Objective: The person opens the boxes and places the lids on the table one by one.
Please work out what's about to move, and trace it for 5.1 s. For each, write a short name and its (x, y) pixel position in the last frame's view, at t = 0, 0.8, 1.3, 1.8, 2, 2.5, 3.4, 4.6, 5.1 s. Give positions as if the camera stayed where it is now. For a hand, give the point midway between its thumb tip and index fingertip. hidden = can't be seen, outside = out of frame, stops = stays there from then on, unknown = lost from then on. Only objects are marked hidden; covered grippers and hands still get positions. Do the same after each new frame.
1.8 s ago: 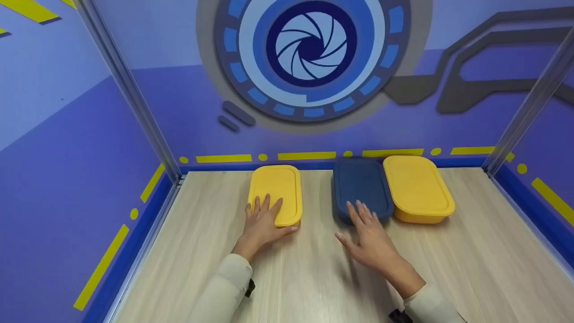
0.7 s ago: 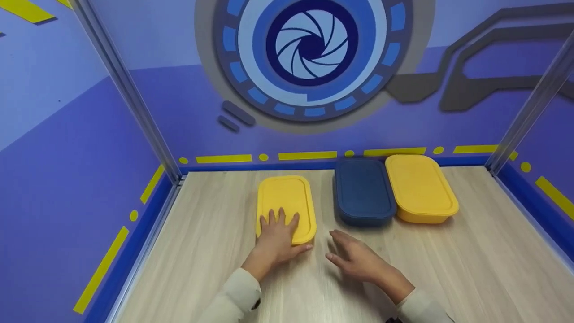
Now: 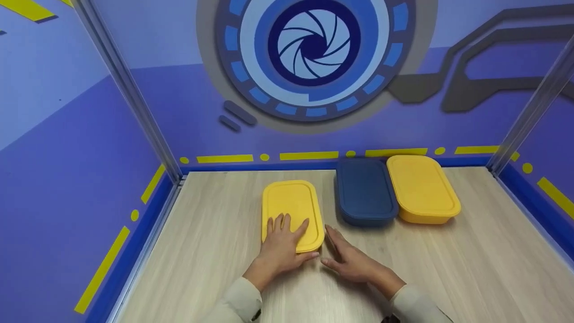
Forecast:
yellow box lid: (292, 214) (303, 217) (304, 216) stops
yellow box base: (292, 219) (303, 222) (304, 221) stops
left hand: (317, 238) (330, 243) (331, 239) (331, 239) (331, 238) (331, 238) (331, 236) (331, 230) (330, 231)
right hand: (327, 244) (327, 243) (328, 240) (329, 240) (329, 240) (329, 241) (328, 242) (323, 235) (317, 234)

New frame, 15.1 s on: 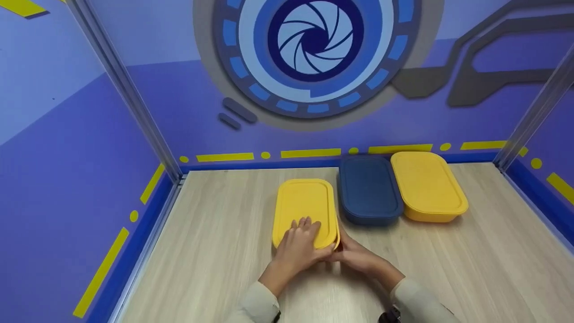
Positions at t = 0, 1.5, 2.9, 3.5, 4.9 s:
yellow box lid: (305, 213) (303, 211) (270, 195) (247, 210) (227, 203)
left hand: (330, 237) (332, 235) (273, 214) (231, 221) (223, 230)

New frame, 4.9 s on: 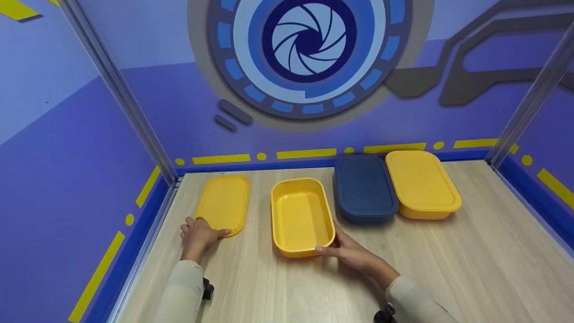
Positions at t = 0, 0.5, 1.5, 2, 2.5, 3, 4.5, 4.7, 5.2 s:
yellow box lid: (223, 205) (220, 200) (206, 198) (204, 198) (197, 199) stops
yellow box base: (302, 217) (301, 216) (302, 214) (301, 214) (301, 214) (301, 213) (243, 200) (243, 199) (236, 199)
left hand: (220, 232) (219, 226) (201, 225) (221, 222) (285, 249) (294, 252) (231, 230) (229, 229) (222, 227)
right hand: (323, 232) (323, 232) (324, 232) (324, 232) (337, 229) (352, 231) (369, 205) (368, 207) (364, 217)

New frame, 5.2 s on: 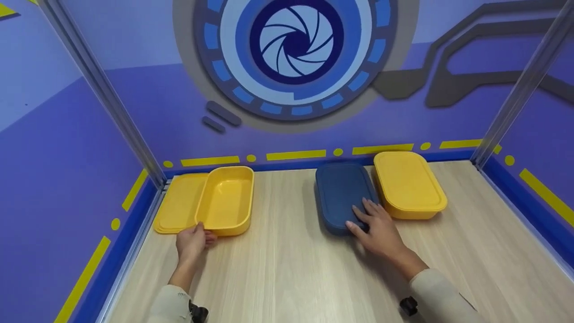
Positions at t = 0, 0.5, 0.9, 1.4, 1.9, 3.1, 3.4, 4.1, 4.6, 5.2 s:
dark blue lidded box: (346, 197) (339, 209) (336, 214) stops
left hand: (211, 230) (224, 238) (267, 237) (319, 237) (347, 244) (354, 241) (355, 241) stops
right hand: (353, 218) (346, 231) (348, 242) (346, 247) (346, 250) (356, 241) stops

